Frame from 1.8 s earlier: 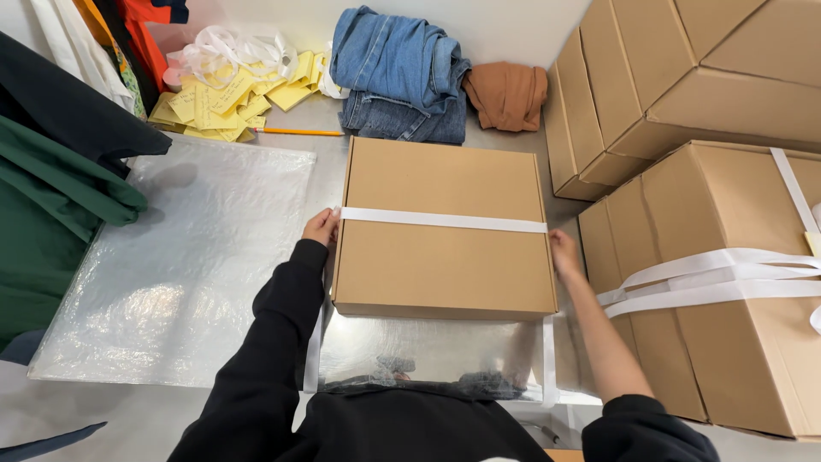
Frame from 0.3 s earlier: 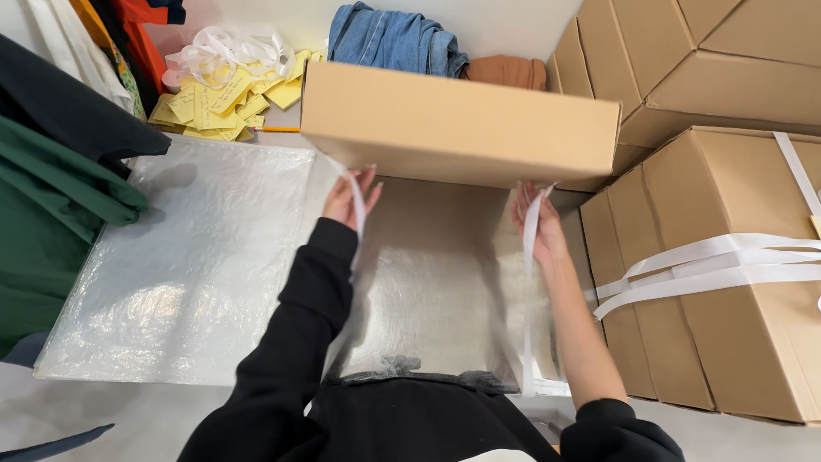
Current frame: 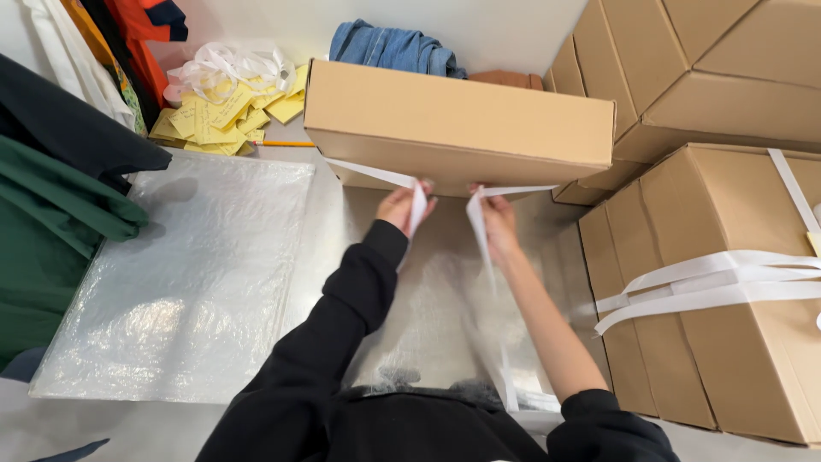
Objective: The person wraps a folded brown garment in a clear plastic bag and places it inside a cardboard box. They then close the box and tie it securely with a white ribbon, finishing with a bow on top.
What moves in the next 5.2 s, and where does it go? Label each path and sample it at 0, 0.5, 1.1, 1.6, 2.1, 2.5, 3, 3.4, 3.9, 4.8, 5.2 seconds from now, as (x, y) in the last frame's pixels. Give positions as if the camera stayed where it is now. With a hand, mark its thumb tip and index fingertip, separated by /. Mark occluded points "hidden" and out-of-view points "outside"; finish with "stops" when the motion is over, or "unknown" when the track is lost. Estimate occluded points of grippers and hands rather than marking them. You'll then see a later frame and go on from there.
flat brown cardboard box: (457, 128) (462, 135) (455, 147) (458, 155) (449, 134) (458, 138) (453, 134) (458, 130) (460, 129) (470, 125) (472, 106)
long white ribbon: (418, 203) (450, 208) (442, 214) (443, 228) (458, 212) (453, 200) (455, 194) (450, 192) (447, 188) (467, 193) (472, 185)
left hand: (423, 190)/(422, 182) (451, 205)/(452, 198) (446, 204)/(446, 203) (448, 202)/(444, 206) (443, 190)/(439, 196) (448, 195)/(445, 198) (446, 190)/(440, 194) (437, 190)/(438, 192) (437, 201)/(436, 174) (493, 101)/(507, 89) (488, 96)/(508, 52)
right hand: (476, 193)/(476, 186) (455, 194)/(455, 191) (454, 192)/(449, 198) (440, 213)/(435, 209) (480, 273)/(488, 254) (455, 201)/(456, 204) (471, 195)/(466, 190) (474, 190)/(469, 188) (472, 189)/(467, 187) (459, 199)/(454, 196) (463, 213)/(451, 205)

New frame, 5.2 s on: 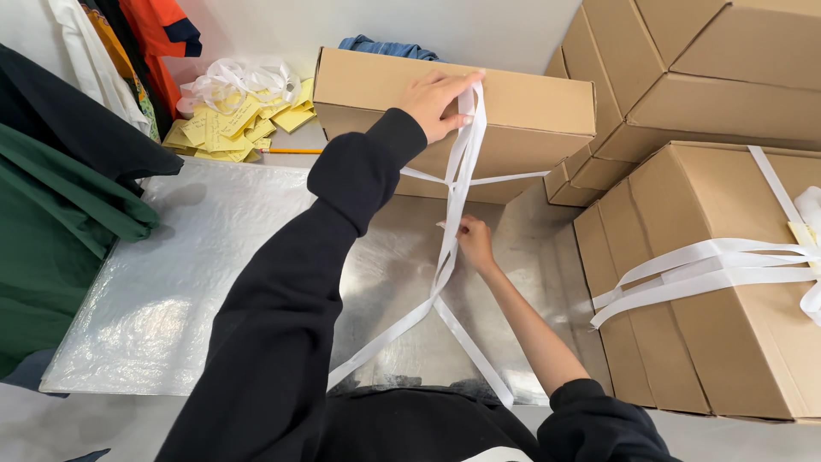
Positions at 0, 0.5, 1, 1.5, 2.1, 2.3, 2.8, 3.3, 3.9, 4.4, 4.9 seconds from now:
flat brown cardboard box: (453, 126) (452, 126) (452, 131) (428, 140) (349, 143) (343, 153) (338, 214) (333, 226) (337, 234) (382, 251) (414, 256)
long white ribbon: (457, 199) (462, 197) (465, 195) (446, 199) (333, 202) (322, 211) (391, 224) (351, 221) (345, 236) (372, 220) (419, 250)
left hand: (467, 117)/(484, 76) (472, 144)/(469, 61) (473, 159)/(468, 88) (435, 168)/(443, 90) (274, 219)/(238, 124) (260, 232)/(220, 139) (231, 254)/(198, 167) (236, 267)/(265, 227) (246, 276)/(265, 246) (347, 305)/(372, 273) (419, 327)/(430, 314)
right hand: (451, 227)/(439, 219) (460, 225)/(457, 224) (479, 222)/(474, 224) (496, 221)/(483, 220) (456, 200)/(457, 197) (450, 205)/(454, 200) (433, 178)/(435, 170) (416, 148)/(417, 136) (401, 160)/(394, 148) (382, 214)/(370, 198) (408, 268)/(401, 259)

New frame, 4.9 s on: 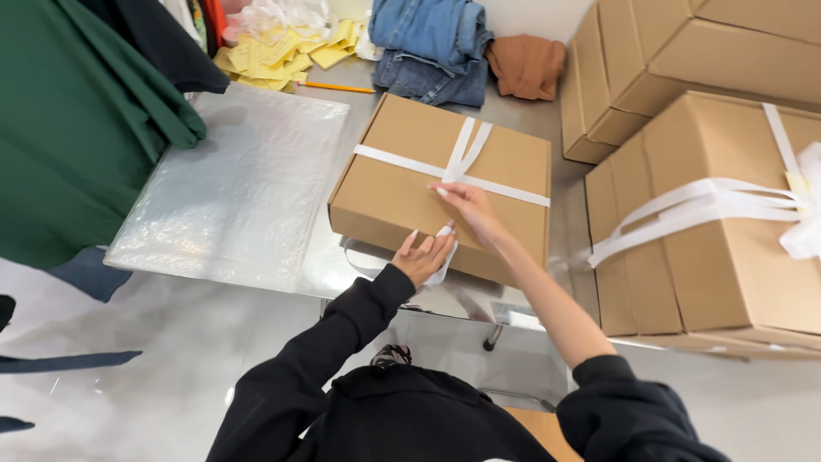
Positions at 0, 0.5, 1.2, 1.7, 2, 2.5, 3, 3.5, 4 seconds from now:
long white ribbon: (452, 175) (465, 188) (447, 189) (437, 188) (443, 177) (454, 184) (457, 180) (446, 180) (446, 178)
left hand: (444, 249)/(456, 237) (446, 220)/(459, 208) (464, 173)/(463, 177) (456, 171)/(453, 174) (451, 174)/(457, 170) (466, 165)/(464, 172) (468, 161)/(462, 175) (456, 164)/(450, 177) (453, 172)/(444, 183)
right hand: (439, 190)/(433, 182) (461, 208)/(455, 198) (451, 197)/(442, 190) (467, 212)/(481, 191) (425, 191)/(425, 180) (505, 149)/(527, 147) (491, 160)/(490, 149) (483, 162)/(484, 135) (466, 159)/(465, 163)

